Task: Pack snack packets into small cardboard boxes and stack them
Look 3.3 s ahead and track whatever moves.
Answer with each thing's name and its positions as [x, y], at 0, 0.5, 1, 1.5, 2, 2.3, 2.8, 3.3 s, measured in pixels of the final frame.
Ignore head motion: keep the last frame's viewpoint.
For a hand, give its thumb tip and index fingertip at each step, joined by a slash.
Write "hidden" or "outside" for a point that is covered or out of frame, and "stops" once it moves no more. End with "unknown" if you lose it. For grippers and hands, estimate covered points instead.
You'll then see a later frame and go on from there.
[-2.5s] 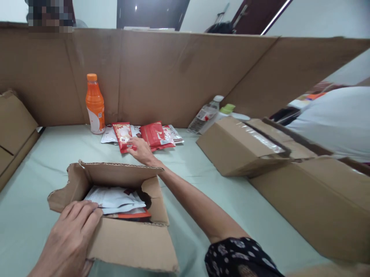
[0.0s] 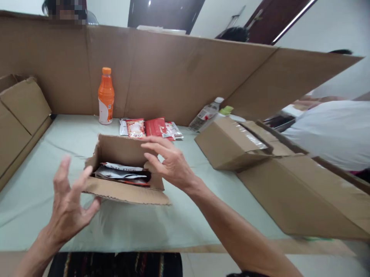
small cardboard box: [126, 174] [129, 174] [129, 171] [120, 165] [219, 189] [279, 191] [280, 189] hidden
left hand: [94, 191]/[96, 167] [94, 177]/[94, 155] [100, 166]/[106, 157] [98, 159]/[104, 154] [134, 183]/[133, 164] [135, 197]/[140, 186] [127, 220]/[138, 205] outside

